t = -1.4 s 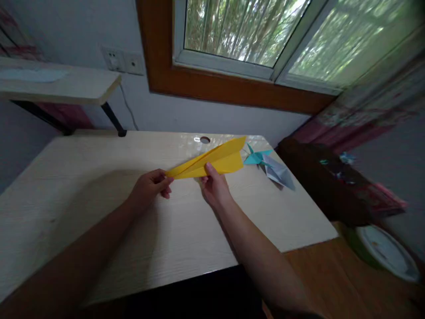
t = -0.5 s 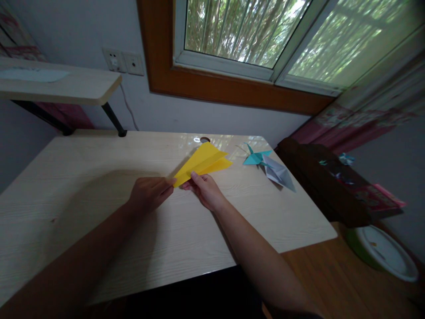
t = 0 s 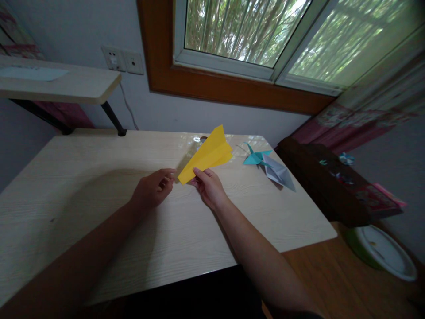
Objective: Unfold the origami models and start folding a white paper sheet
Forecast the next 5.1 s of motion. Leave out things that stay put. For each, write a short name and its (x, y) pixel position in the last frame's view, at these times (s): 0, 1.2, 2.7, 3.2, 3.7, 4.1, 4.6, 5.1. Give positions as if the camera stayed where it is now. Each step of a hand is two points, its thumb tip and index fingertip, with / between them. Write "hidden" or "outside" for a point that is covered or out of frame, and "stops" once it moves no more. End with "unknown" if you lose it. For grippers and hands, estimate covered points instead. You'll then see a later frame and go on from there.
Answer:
yellow paper airplane: (207, 156) (197, 155) (202, 158) (206, 168) (202, 176) (198, 171) (192, 167) (189, 167)
left hand: (172, 183)/(175, 172) (183, 188)/(180, 192) (182, 188)/(180, 191) (183, 193)/(178, 199) (181, 196)/(175, 201) (174, 178)/(171, 185) (157, 167)/(157, 170) (154, 162)/(154, 163)
right hand: (195, 169)/(193, 171) (186, 178)/(186, 179) (188, 175)/(186, 180) (189, 175)/(189, 173) (211, 163)/(212, 160) (217, 160)/(220, 157) stops

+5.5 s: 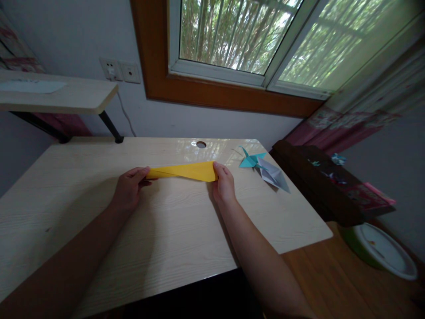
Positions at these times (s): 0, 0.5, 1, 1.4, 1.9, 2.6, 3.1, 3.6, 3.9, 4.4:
yellow paper airplane: (186, 172) (183, 174) (184, 175) (184, 174) (187, 174) (185, 166) (190, 179) (194, 176) stops
left hand: (151, 169)/(152, 171) (150, 169)/(150, 172) (150, 170)/(151, 173) (150, 169)/(152, 172) (161, 176)/(161, 174) (157, 176)/(157, 175) (168, 190)/(173, 187) (166, 191)/(172, 189) (167, 191)/(172, 188) (171, 193)/(176, 191)
right hand: (215, 163)/(213, 165) (213, 163)/(210, 164) (213, 164)/(211, 167) (213, 163)/(211, 167) (216, 163)/(214, 163) (205, 168)/(207, 160) (185, 186)/(178, 183) (188, 184)/(181, 181) (188, 184)/(181, 180) (183, 187)/(176, 184)

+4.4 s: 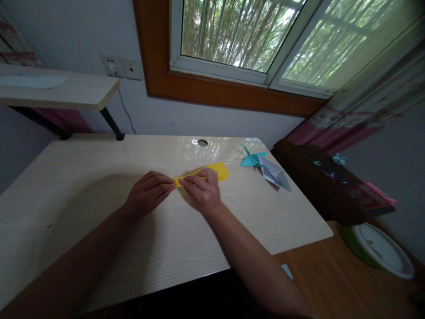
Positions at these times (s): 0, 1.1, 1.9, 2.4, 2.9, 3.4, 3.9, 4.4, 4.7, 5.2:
yellow paper airplane: (198, 174) (186, 170) (188, 164) (187, 171) (186, 172) (190, 170) (188, 170) (187, 169) (188, 165) (185, 171)
left hand: (172, 190)/(177, 188) (158, 180)/(162, 176) (152, 167)/(152, 166) (158, 170)/(158, 168) (157, 169)/(157, 168) (162, 179)/(163, 172) (158, 172)/(158, 166) (155, 169)/(154, 169) (151, 168)/(151, 169) (148, 166)/(146, 163)
right hand: (184, 185)/(177, 182) (198, 176)/(195, 175) (207, 167)/(213, 151) (208, 166)/(210, 158) (214, 163)/(213, 158) (219, 163)/(216, 162) (215, 164)/(213, 164) (216, 164)/(214, 163) (221, 161)/(220, 159) (204, 169)/(206, 166)

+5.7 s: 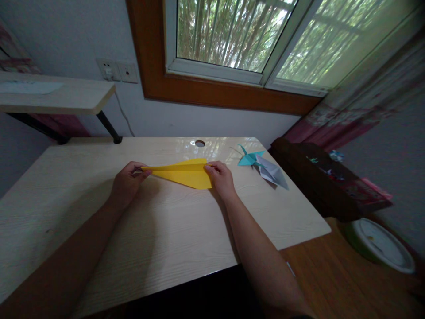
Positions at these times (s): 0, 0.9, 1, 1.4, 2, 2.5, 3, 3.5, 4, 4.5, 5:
yellow paper airplane: (184, 173) (187, 163) (187, 163) (186, 162) (191, 168) (188, 166) (170, 160) (166, 174) (165, 182) (169, 181) (224, 177)
left hand: (151, 171)/(146, 168) (153, 173)/(152, 173) (153, 173)/(152, 172) (155, 175)/(153, 176) (169, 192)/(172, 192) (173, 199)/(181, 196) (168, 188)/(168, 191) (158, 175)/(154, 165) (155, 176)/(156, 169) (156, 176)/(158, 177) (159, 177)/(162, 171)
right hand: (206, 167)/(205, 166) (217, 162)/(215, 158) (215, 164)/(211, 160) (201, 171)/(198, 166) (190, 179)/(182, 176) (191, 177)/(185, 181) (190, 180)/(184, 172) (191, 180)/(187, 177) (192, 182)/(188, 179) (192, 183)/(190, 183) (232, 178)/(233, 182)

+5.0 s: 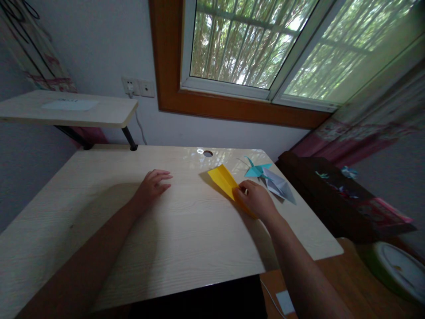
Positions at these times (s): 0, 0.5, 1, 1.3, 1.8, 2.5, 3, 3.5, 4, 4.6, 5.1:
yellow paper airplane: (230, 188) (259, 196) stops
left hand: (170, 184)/(172, 178) (169, 183)/(172, 179) (169, 183)/(172, 179) (169, 183)/(172, 179) (175, 202)/(179, 181) (176, 221)/(177, 194) stops
right hand: (238, 189)/(239, 193) (263, 195)/(264, 198) (262, 191)/(264, 187) (234, 190)/(234, 183) (196, 212)/(191, 188) (182, 226)/(180, 192) stops

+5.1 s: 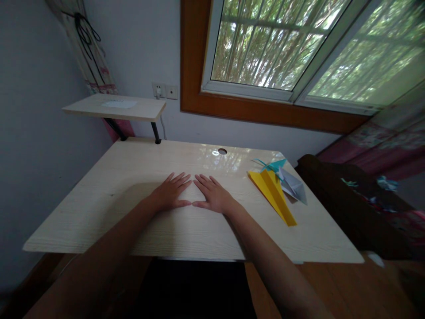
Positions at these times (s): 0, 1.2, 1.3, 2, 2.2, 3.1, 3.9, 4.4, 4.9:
yellow paper airplane: (273, 194) (270, 185) (272, 186) (245, 180) (223, 188) (196, 172) (186, 163) stops
left hand: (190, 205)/(193, 182) (187, 192)/(191, 179) (186, 192)/(191, 179) (186, 180)/(190, 179) (186, 172)/(188, 174) (189, 176)/(191, 170) (182, 168)/(180, 167) (177, 163)/(173, 165) (182, 166)/(178, 163)

